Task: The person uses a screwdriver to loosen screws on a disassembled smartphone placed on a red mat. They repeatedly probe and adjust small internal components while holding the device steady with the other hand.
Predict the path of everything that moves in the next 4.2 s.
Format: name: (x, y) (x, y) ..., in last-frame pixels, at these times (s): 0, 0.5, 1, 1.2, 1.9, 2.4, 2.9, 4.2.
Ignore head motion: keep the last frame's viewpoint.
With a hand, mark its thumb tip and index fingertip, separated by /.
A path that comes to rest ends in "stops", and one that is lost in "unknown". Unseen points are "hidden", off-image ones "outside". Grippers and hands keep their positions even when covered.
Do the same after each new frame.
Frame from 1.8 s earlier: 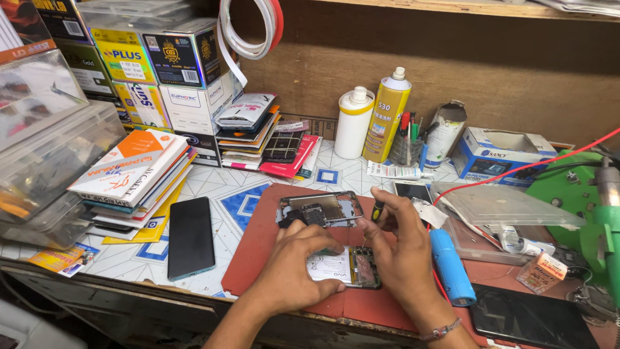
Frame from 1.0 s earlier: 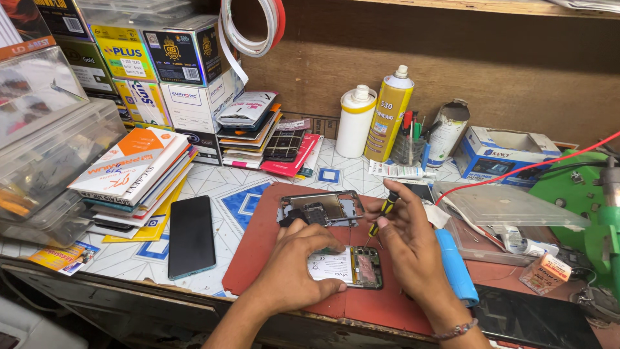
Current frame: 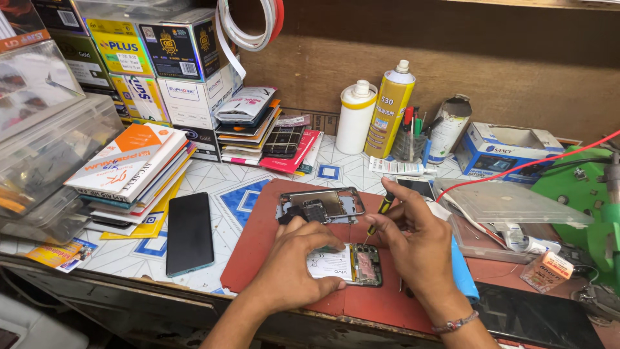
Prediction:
yellow and black screwdriver: (379, 217) (380, 216) (370, 218) (376, 213) (375, 219) (395, 215) (435, 217) (408, 217)
opened smartphone with white battery: (335, 264) (336, 264) (336, 264) (336, 264) (335, 263) (336, 264) (335, 237) (336, 268)
left hand: (339, 290)/(339, 253) (340, 290)/(340, 254) (341, 289)/(341, 253) (339, 290)/(339, 254) (338, 290)/(338, 254) (343, 292)/(342, 245) (337, 232)/(329, 224) (319, 299)/(331, 269)
right hand: (374, 221)/(385, 183) (373, 223)/(387, 182) (369, 223)/(372, 182) (368, 218)/(381, 180) (377, 218)/(384, 183) (389, 216)/(417, 182) (436, 213)/(480, 194) (405, 216)/(427, 188)

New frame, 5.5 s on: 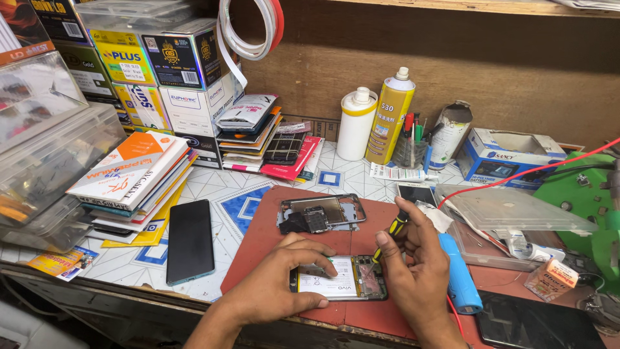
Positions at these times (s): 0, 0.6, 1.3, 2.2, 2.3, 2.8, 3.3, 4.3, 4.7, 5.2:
yellow and black screwdriver: (389, 237) (384, 237) (383, 242) (388, 241) (390, 241) (402, 238) (403, 241) (394, 236) (392, 236) (412, 232)
left hand: (322, 309)/(330, 277) (322, 308)/(330, 278) (321, 306)/(330, 281) (343, 285)/(359, 279) (345, 284)/(359, 279) (344, 290)/(364, 273) (345, 311)/(340, 268) (342, 308)/(334, 263) stops
right hand: (380, 236)/(399, 200) (373, 241)/(389, 204) (374, 242)/(389, 208) (379, 235)/(395, 204) (381, 234)/(399, 202) (397, 229)/(415, 200) (396, 232)/(413, 203) (386, 236)/(405, 212) (384, 237)/(409, 204) (403, 227)/(431, 204)

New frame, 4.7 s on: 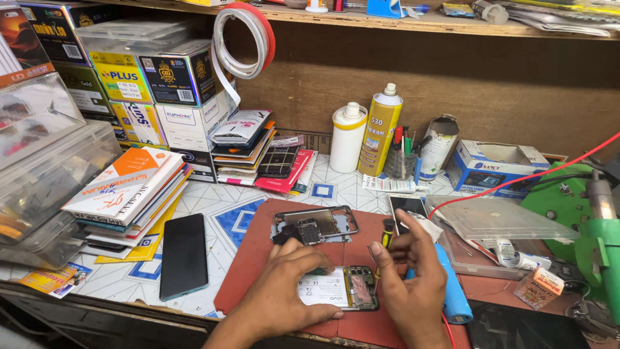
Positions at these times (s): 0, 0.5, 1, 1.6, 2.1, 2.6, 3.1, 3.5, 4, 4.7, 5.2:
yellow and black screwdriver: (385, 246) (403, 242) (392, 248) (391, 247) (390, 246) (389, 246) (400, 242) (388, 248) (391, 249) (406, 242) (394, 242)
left hand: (336, 320)/(329, 275) (337, 322)/(330, 277) (337, 322)/(328, 280) (337, 322)/(328, 281) (338, 323)/(327, 282) (337, 322)/(327, 281) (336, 319)/(326, 282) (348, 280)/(344, 276) (342, 276)/(340, 266) (332, 268)/(326, 272) (328, 277)/(324, 271)
right hand: (376, 248)/(400, 215) (395, 238)/(421, 215) (379, 244)/(407, 217) (378, 245)/(404, 218) (374, 247)/(401, 217) (380, 245)/(399, 216) (395, 240)/(424, 215) (381, 247)/(413, 225) (392, 242)/(425, 222) (399, 238)/(423, 212) (386, 243)/(414, 204)

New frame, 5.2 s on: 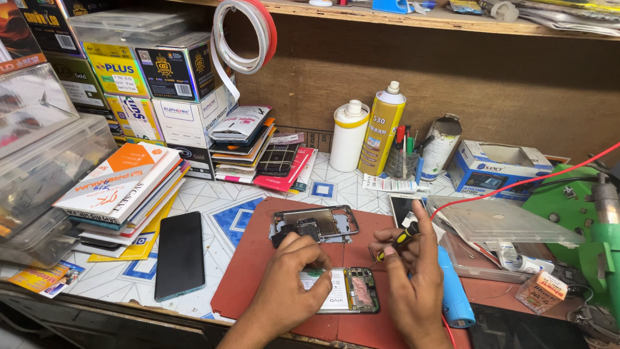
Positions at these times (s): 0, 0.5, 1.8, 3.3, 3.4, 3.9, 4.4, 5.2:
yellow and black screwdriver: (395, 243) (392, 245) (387, 250) (387, 250) (387, 250) (385, 252) (384, 249) (381, 248)
right hand: (387, 244)/(416, 205) (376, 248)/(407, 211) (374, 248)/(398, 214) (373, 248)/(397, 215) (373, 248)/(397, 216) (374, 251)/(394, 216) (379, 259)/(398, 217) (377, 254)/(397, 216)

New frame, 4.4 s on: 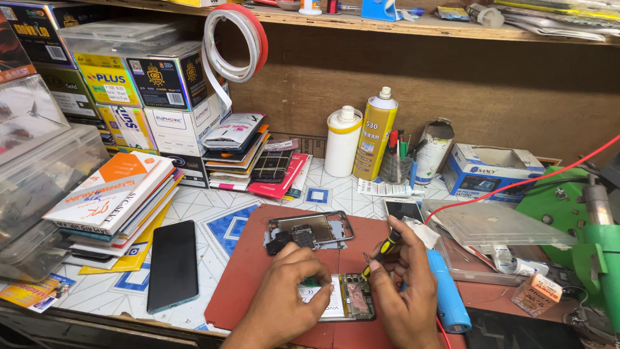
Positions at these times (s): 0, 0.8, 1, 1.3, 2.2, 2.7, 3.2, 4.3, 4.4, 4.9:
right hand: (375, 264)/(393, 222) (374, 259)/(392, 220) (374, 260)/(392, 222) (375, 261)/(392, 222) (377, 257)/(397, 219) (367, 256)/(386, 221) (368, 257)/(384, 219) (383, 250)/(401, 216) stops

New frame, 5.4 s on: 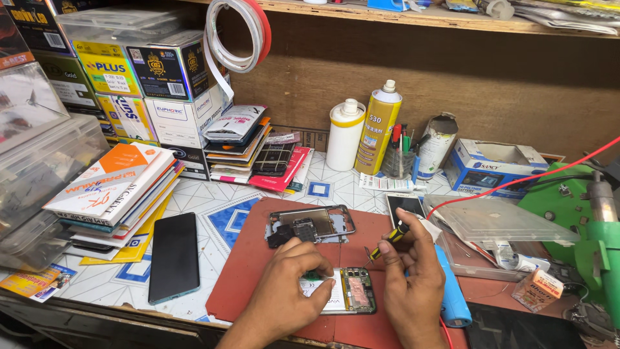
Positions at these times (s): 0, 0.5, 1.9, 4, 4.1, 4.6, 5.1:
yellow and black screwdriver: (388, 241) (389, 241) (389, 251) (396, 252) stops

